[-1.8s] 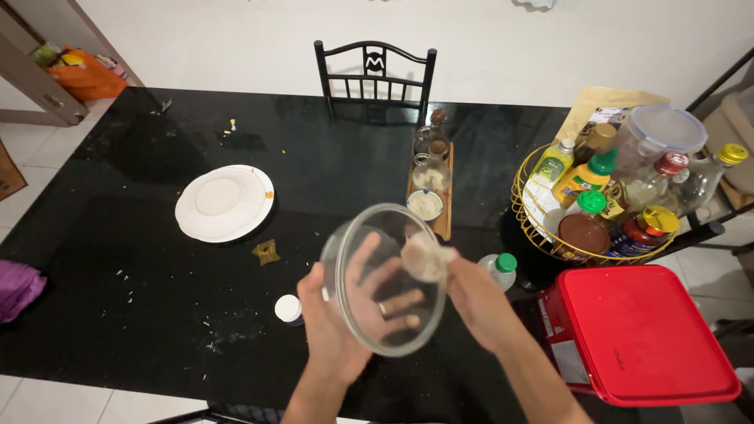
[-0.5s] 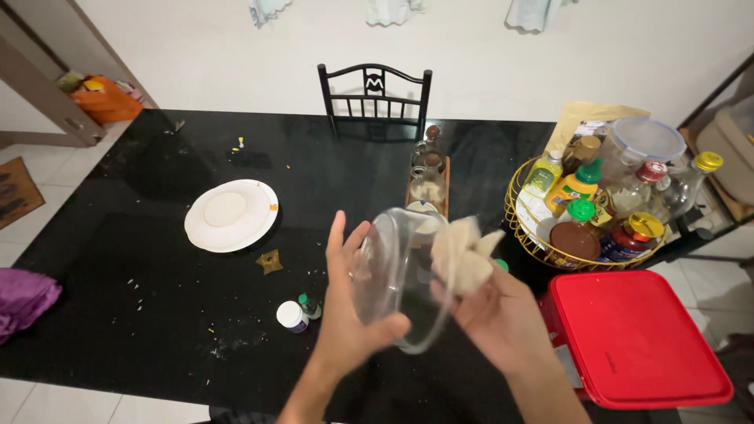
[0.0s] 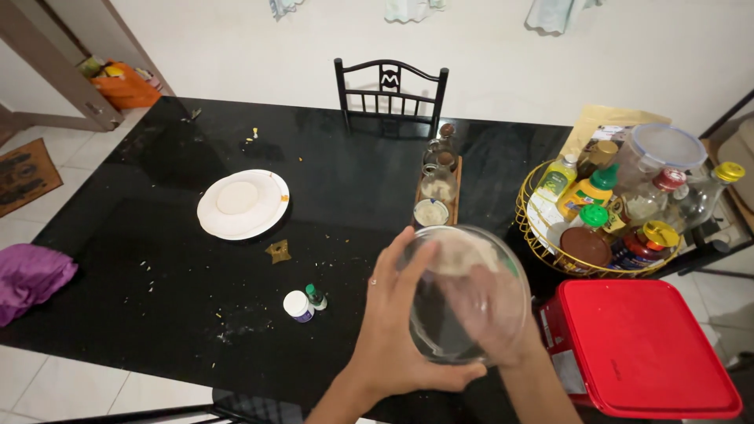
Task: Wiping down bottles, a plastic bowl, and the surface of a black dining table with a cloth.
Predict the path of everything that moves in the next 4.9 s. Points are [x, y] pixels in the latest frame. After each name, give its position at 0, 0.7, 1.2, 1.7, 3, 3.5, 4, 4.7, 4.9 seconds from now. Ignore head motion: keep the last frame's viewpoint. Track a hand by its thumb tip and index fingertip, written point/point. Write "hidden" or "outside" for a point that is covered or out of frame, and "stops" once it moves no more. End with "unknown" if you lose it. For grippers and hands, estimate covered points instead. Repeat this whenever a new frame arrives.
clear plastic bowl: [463, 294] [447, 305] [444, 294] [438, 277] [439, 276] [434, 292] [419, 275] [415, 264] [442, 257]
beige wiping cloth: [459, 253] [419, 269] [445, 264] [423, 303] [412, 323] [461, 263] [409, 327] [407, 309] [483, 280]
left hand: [474, 369]/[421, 241] [460, 372]/[409, 258] [448, 334]/[409, 248] [444, 310]/[417, 237] [381, 258]/[431, 242] [405, 309]/[426, 241] [385, 280]/[403, 232] [387, 244]/[407, 239] [359, 262]/[402, 276]
right hand: [468, 299]/[464, 268] [445, 316]/[434, 256] [460, 289]/[458, 261] [439, 310]/[432, 302] [409, 310]/[406, 297] [459, 280]/[445, 266] [414, 353]/[398, 321] [410, 334]/[406, 303] [505, 271]/[482, 254]

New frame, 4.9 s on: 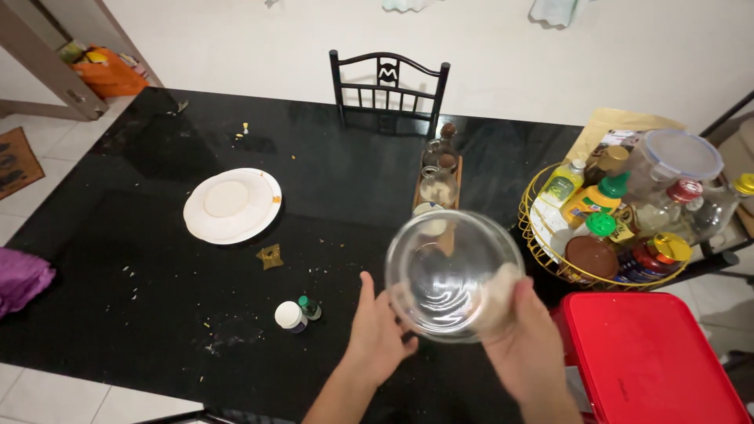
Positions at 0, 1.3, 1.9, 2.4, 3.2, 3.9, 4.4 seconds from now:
clear plastic bowl: [454, 274] [437, 274] [395, 299] [392, 279] [402, 282] stops
beige wiping cloth: [497, 297] [516, 332] [654, 301] [636, 291] [626, 386] [643, 373] [585, 268]
clear bottle with green cap: [506, 288] [506, 288] [506, 288] [506, 288] [506, 288] [496, 278] [518, 323]
left hand: [363, 273]/[409, 288] [412, 260]/[408, 285] [403, 311]/[386, 322] [405, 308]/[396, 304] [450, 323]/[433, 299] [509, 293]/[476, 258] [490, 293]/[532, 304]
right hand: [521, 287]/[496, 267] [548, 334]/[537, 322] [687, 324]/[672, 297] [659, 311]/[653, 290] [653, 406]/[624, 392] [685, 387]/[658, 363] [616, 283]/[611, 262]

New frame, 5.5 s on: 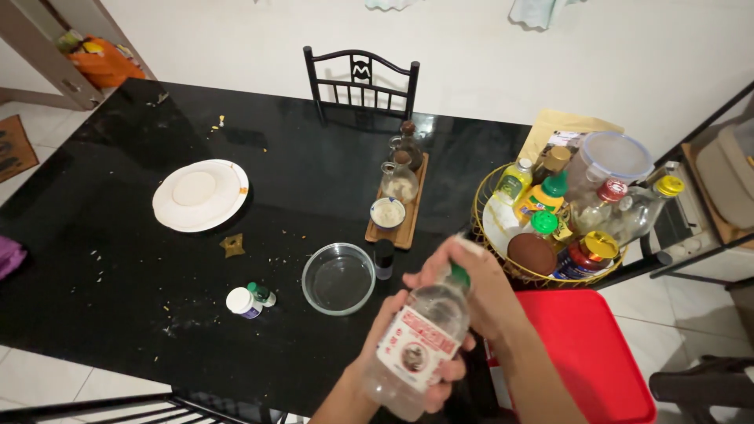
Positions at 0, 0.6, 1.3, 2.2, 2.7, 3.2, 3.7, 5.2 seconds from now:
clear plastic bowl: [339, 279] [339, 279] [339, 279] [339, 279] [339, 279] [339, 279] [346, 279] [388, 280]
beige wiping cloth: [469, 247] [445, 302] [428, 340] [402, 335] [420, 294] [439, 251] hidden [530, 325]
clear bottle with green cap: [422, 342] [387, 323] [390, 308] [327, 266] [338, 267] [389, 265] stops
purple bottle with black cap: [384, 259] [384, 259] [384, 259] [384, 259] [388, 259] [392, 260] [370, 263] [408, 283]
left hand: [403, 293]/[473, 345] [423, 337]/[375, 295] [403, 329]/[383, 277] [344, 288]/[327, 247] [346, 283]/[336, 242] [356, 277]/[366, 271] [338, 299]/[308, 299] [367, 304]/[356, 287]
right hand: [460, 244]/[437, 250] [419, 303]/[386, 311] [437, 313]/[421, 313] [405, 318]/[394, 322] [375, 273]/[375, 248] [419, 251]/[419, 241] [364, 266]/[371, 240] [513, 309]/[507, 297]

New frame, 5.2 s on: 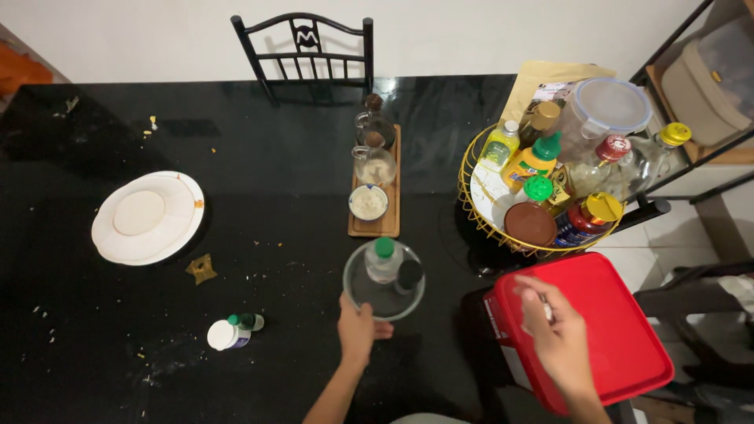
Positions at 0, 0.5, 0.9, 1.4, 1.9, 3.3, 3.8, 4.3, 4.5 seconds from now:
beige wiping cloth: [547, 310] [524, 312] [507, 314] [486, 317] [480, 320] [336, 313] [350, 304] [351, 358] [371, 355]
white pill bottle with purple label: [227, 336] [227, 336] [237, 341] [248, 347] [249, 335] [307, 339] [294, 367] [302, 380] [318, 367]
small dark bottle with green cap: [247, 322] [247, 322] [250, 325] [252, 328] [241, 314] [309, 303] [320, 334] [335, 340] [346, 335]
left hand: [365, 306]/[350, 288] [371, 307]/[356, 295] [265, 312]/[236, 293] [265, 323]/[237, 310] [220, 312]/[219, 311] [278, 297]/[287, 295] [289, 305]/[302, 315] [308, 319]/[319, 323] [321, 309]/[331, 314]
right hand: [527, 296]/[517, 281] [505, 295]/[495, 280] [497, 295]/[487, 282] [486, 289]/[473, 279] [479, 293]/[463, 285] [357, 269]/[326, 265] [358, 271]/[332, 287] [332, 304]/[326, 334] [346, 306]/[341, 336]

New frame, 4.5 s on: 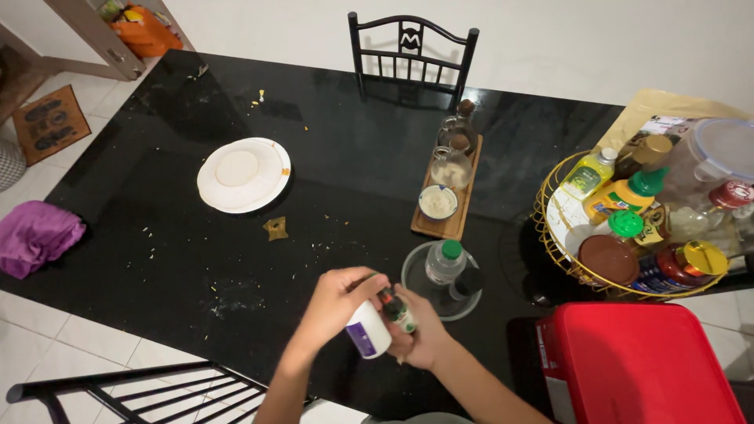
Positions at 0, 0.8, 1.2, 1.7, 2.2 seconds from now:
beige wiping cloth: [413, 338] [486, 349] [493, 348] [494, 359] [501, 352]
white pill bottle with purple label: [368, 331] [427, 333] [429, 290] [431, 294] [432, 297]
small dark bottle with green cap: [397, 311] [450, 296] [453, 301] stops
left hand: [381, 280]/[388, 287] [461, 302]/[446, 298] [443, 266]/[432, 264] [443, 272]/[425, 258] [475, 316]/[469, 306]
right hand: [399, 287]/[389, 312] [496, 327]/[474, 347] [504, 328]/[480, 346] [509, 340]/[486, 343] [518, 351]/[509, 339]

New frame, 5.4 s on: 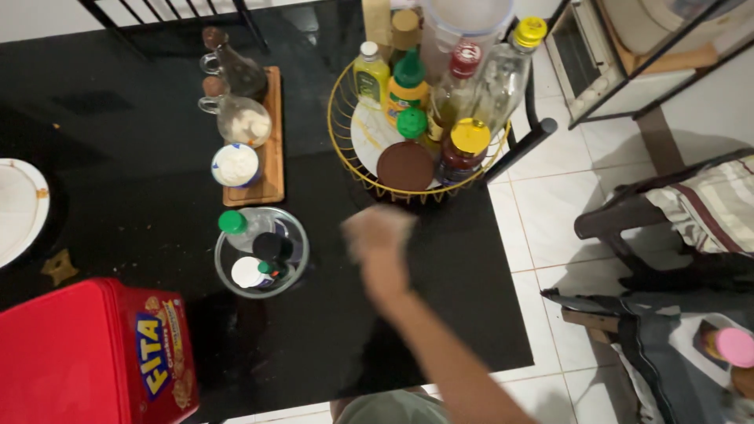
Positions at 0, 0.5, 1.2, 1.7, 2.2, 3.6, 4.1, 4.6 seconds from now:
beige wiping cloth: [377, 230] [465, 200] [464, 210] [451, 241] [487, 236] [490, 281] [501, 221] [472, 204]
right hand: [372, 248]/[365, 224] [470, 207]/[469, 190] [476, 219]/[468, 207] [426, 254]/[425, 236] [498, 250]/[483, 228] [481, 300]/[474, 269] [509, 240]/[503, 218] [484, 241]/[467, 202]

